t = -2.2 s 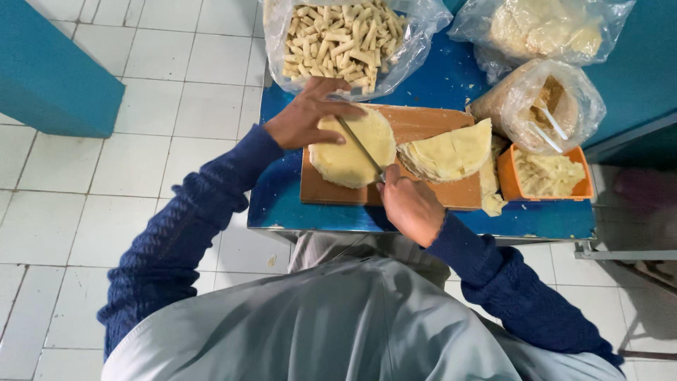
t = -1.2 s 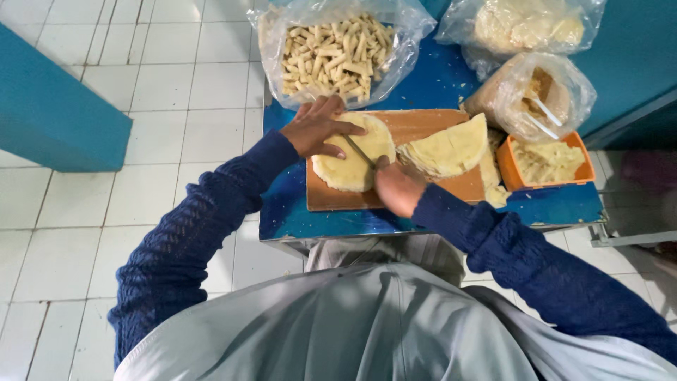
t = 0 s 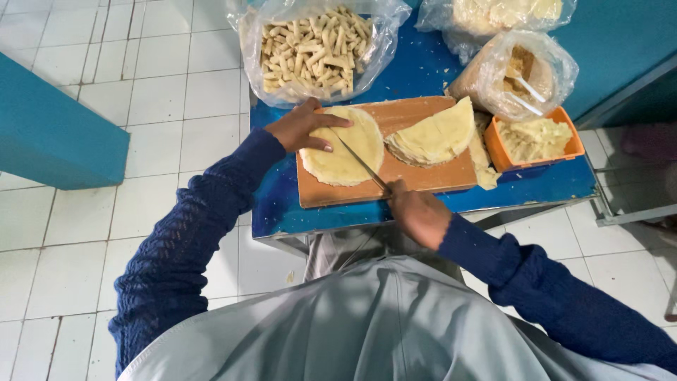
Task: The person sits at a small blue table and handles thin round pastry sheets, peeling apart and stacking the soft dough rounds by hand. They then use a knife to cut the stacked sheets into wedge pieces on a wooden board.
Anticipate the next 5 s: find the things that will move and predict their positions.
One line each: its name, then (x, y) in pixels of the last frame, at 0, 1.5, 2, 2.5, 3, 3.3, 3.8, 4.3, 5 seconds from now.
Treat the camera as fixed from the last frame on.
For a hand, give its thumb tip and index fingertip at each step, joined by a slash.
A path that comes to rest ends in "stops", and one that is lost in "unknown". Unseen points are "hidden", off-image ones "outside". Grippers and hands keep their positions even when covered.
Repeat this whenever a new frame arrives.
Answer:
kitchen knife with dark handle: (370, 171) (307, 81) (360, 152) (351, 149) (412, 164) (300, 96) (302, 105) (390, 78) (415, 44)
stack of round pastry sheets: (343, 146) (343, 146) (343, 146) (343, 146) (343, 146) (343, 153) (346, 156) (299, 171) (343, 151)
left hand: (331, 153)/(351, 123) (329, 133)/(314, 115) (320, 134)/(331, 112) (327, 145)/(338, 124) (327, 137)/(310, 117) (327, 139)/(315, 120) (324, 143)/(311, 112) (296, 149)/(296, 129) (314, 141)/(302, 132)
right hand: (392, 202)/(398, 196) (330, 114)/(331, 97) (377, 176)/(390, 175) (376, 181)/(378, 167) (422, 183)/(433, 175) (333, 118)/(321, 105) (347, 126)/(340, 110) (380, 99)/(377, 80) (407, 84)/(421, 64)

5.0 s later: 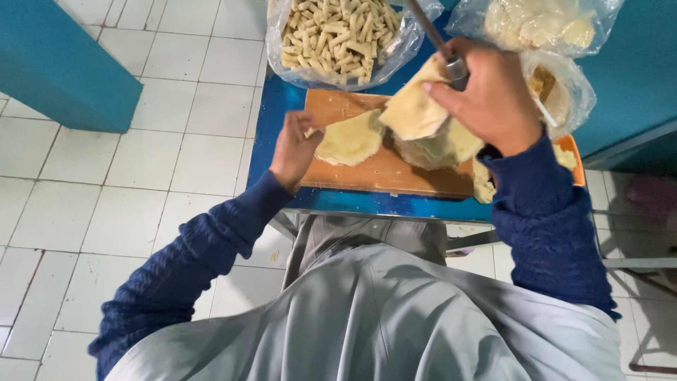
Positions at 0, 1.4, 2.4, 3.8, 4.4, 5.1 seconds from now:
kitchen knife with dark handle: (440, 44) (366, 71) (364, 159) (438, 194) (470, 169) (293, 96)
left hand: (322, 125)/(312, 113) (331, 132)/(328, 128) (342, 157)/(370, 133) (339, 140)/(368, 120) (410, 140)/(443, 101) (343, 148)/(329, 124)
right hand: (424, 83)/(442, 66) (375, 114)/(394, 100) (381, 201)/(391, 197) (447, 244)/(458, 238) (468, 209)/(480, 223) (319, 123)/(325, 102)

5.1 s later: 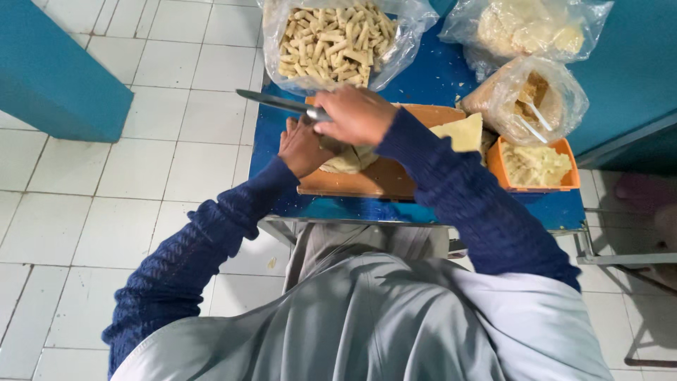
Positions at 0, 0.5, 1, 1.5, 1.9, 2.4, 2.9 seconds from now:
kitchen knife with dark handle: (293, 106) (298, 96) (320, 96) stops
stack of round pastry sheets: (344, 157) (321, 154) (308, 118) (318, 110) (427, 112) (485, 117) (437, 89)
half-moon stack of pastry sheets: (453, 138) (453, 138) (453, 138) (453, 138) (453, 138) (440, 151) (438, 153)
left hand: (340, 154)/(326, 131) (326, 152)/(313, 136) (299, 105)/(294, 103) (302, 99)/(296, 96) (398, 101)/(405, 96) (424, 153)/(407, 132) (421, 166)/(410, 140)
right hand: (317, 131)/(322, 109) (326, 108)/(321, 90) (347, 141)/(335, 121) (353, 135)/(357, 117) (424, 100)/(423, 98) (496, 98)/(487, 92) (431, 67)/(420, 60)

